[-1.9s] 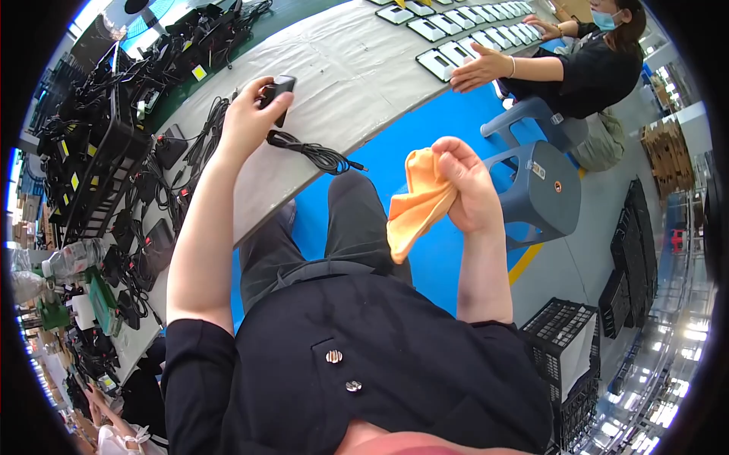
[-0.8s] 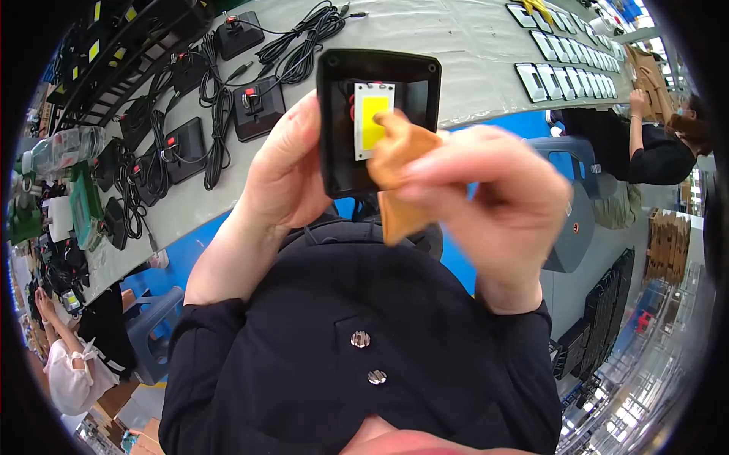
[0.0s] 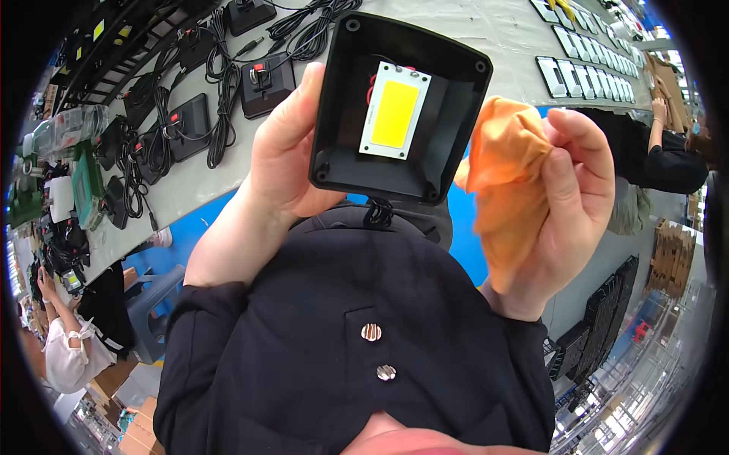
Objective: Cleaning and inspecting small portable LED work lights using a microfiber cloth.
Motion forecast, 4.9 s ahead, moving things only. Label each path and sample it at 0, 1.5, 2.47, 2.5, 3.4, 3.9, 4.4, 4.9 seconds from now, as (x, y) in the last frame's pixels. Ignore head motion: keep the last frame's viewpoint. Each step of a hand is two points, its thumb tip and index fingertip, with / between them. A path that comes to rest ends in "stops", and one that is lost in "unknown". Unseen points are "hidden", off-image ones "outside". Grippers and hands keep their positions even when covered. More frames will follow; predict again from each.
orange microfiber cloth: (507, 176) (433, 204) (406, 200) (407, 199) (412, 143) (503, 219) (517, 204) (462, 199)
black LED work light with cable: (399, 110) (400, 130) (392, 121) (392, 118) (404, 89) (476, 114) (473, 120) (441, 122)
left hand: (278, 67)/(379, 60) (343, 129)/(369, 75) (353, 106)/(356, 84) (350, 104)/(353, 81) (413, 161)/(387, 53) (465, 169)/(458, 86) (451, 166)/(463, 76) (413, 99)/(434, 74)
right hand: (561, 155)/(557, 112) (392, 128)/(409, 94) (384, 116)/(397, 98) (384, 111)/(396, 94) (436, 126)/(448, 112) (538, 167)/(508, 103) (512, 158)/(533, 88) (438, 124)/(452, 99)

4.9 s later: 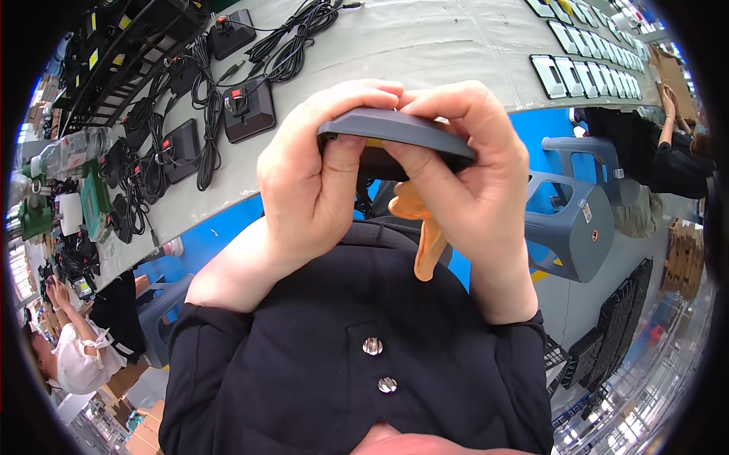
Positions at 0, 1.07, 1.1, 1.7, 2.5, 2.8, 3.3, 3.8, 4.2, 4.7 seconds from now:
orange microfiber cloth: (421, 222) (385, 213) (386, 212) (418, 211) (475, 228) (555, 191) (543, 209) (533, 197) (549, 210) (524, 117)
black LED work light with cable: (393, 140) (390, 125) (392, 123) (413, 137) (483, 126) (489, 119) (514, 128) (573, 139) (580, 164) (507, 58)
black-framed reflector cover: (549, 76) (549, 76) (549, 76) (549, 76) (549, 76) (549, 76) (549, 76) (549, 76) (546, 76) (392, 76)
left hand: (355, 120)/(380, 89) (358, 111)/(362, 94) (357, 109)/(362, 92) (369, 144)/(390, 93) (451, 90)/(462, 85) (470, 103)/(470, 78) (485, 99)/(500, 104) (563, 106)/(548, 79) (544, 96)/(541, 35) (390, 106)/(373, 31)
right hand: (393, 142)/(405, 113) (376, 125)/(396, 109) (377, 119)/(398, 106) (408, 132)/(421, 93) (465, 162)/(463, 124) (578, 156)/(589, 144) (566, 171)/(576, 147) (556, 158)/(549, 148) (569, 176)/(566, 178) (532, 82)/(528, 70)

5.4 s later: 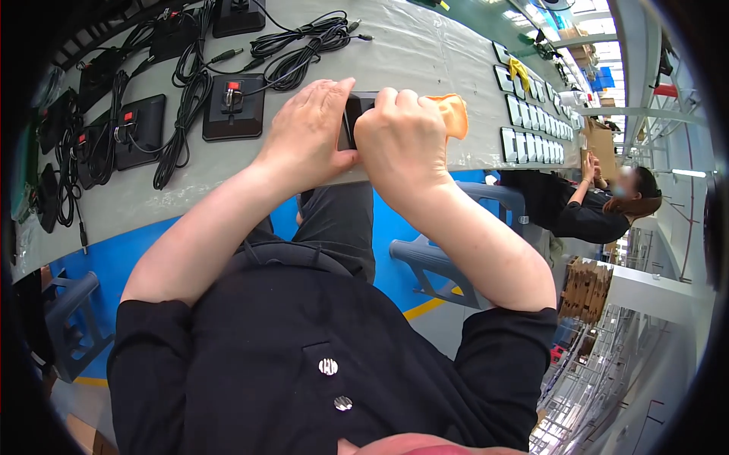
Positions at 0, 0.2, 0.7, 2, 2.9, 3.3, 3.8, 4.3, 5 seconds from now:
orange microfiber cloth: (452, 116) (454, 119) (427, 181) (396, 81) (410, 123) (407, 123) (409, 123) (384, 152) (400, 279)
black LED work light with cable: (360, 118) (369, 120) (381, 125) (303, 12) (295, 7) stops
black LED work light with cable: hidden hidden hidden hidden hidden hidden hidden (458, 55) (359, 201)
left hand: (356, 146)/(352, 77) (359, 147)/(356, 92) (368, 152)/(363, 104) (280, 24)/outside unknown
right hand: (386, 134)/(388, 128) (387, 136)/(390, 127) (394, 144)/(397, 108) (388, 32)/(394, 22) (423, 116)/(428, 100) (420, 114)/(424, 101) (419, 116)/(422, 102) (480, 83)/(458, 53) (428, 233)/(450, 183)

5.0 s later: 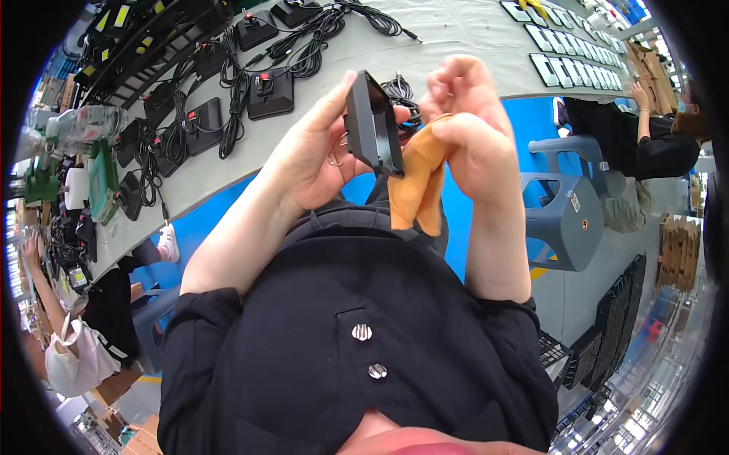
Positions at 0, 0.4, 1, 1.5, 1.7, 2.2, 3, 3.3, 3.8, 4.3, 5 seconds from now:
orange microfiber cloth: (419, 176) (365, 139) (309, 103) (324, 130) (361, 118) (332, 107) (319, 120) (340, 127) (316, 143) (434, 157) (549, 174)
black LED work light with cable: (374, 123) (314, 112) (310, 119) (313, 107) (321, 115) (311, 98) (304, 99) (303, 105) (309, 95) (374, 84) (549, 126)
left hand: (346, 77)/(387, 96) (267, 88)/(344, 72) (264, 113)/(324, 75) (261, 98)/(333, 56) (260, 103)/(338, 65) (265, 107)/(336, 54) (308, 142)/(321, 48) (288, 137)/(312, 46) (259, 78)/(328, 49) (313, 27)/(384, 26) (530, 89)/(528, 41)
right hand: (430, 124)/(433, 75) (353, 113)/(380, 79) (337, 119)/(316, 85) (346, 154)/(316, 124) (379, 112)/(352, 70) (359, 118)/(327, 80) (334, 105)/(316, 73) (342, 112)/(321, 80) (346, 135)/(316, 108) (414, 105)/(409, 60) (558, 138)/(557, 132)

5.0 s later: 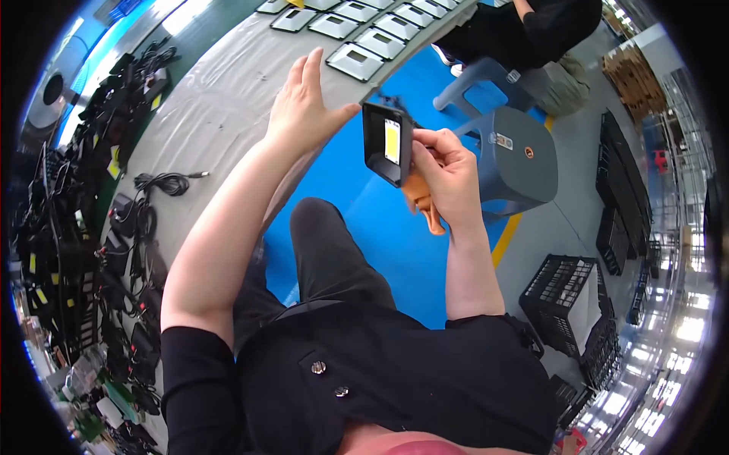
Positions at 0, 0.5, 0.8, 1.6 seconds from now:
orange microfiber cloth: (421, 199) (403, 182) (413, 191) (239, 197)
black LED work light with cable: (388, 142) (368, 131) (382, 135) (202, 241)
black-framed reflector cover: (354, 61) (363, 60) (319, 115) (199, 260)
left hand: (351, 104)/(315, 51) (375, 83)/(330, 33) (324, 136)/(281, 85) (229, 256)/(158, 230)
right hand: (407, 149)/(405, 137) (390, 144)/(400, 125) (395, 134)/(402, 125) (199, 232)/(208, 225)

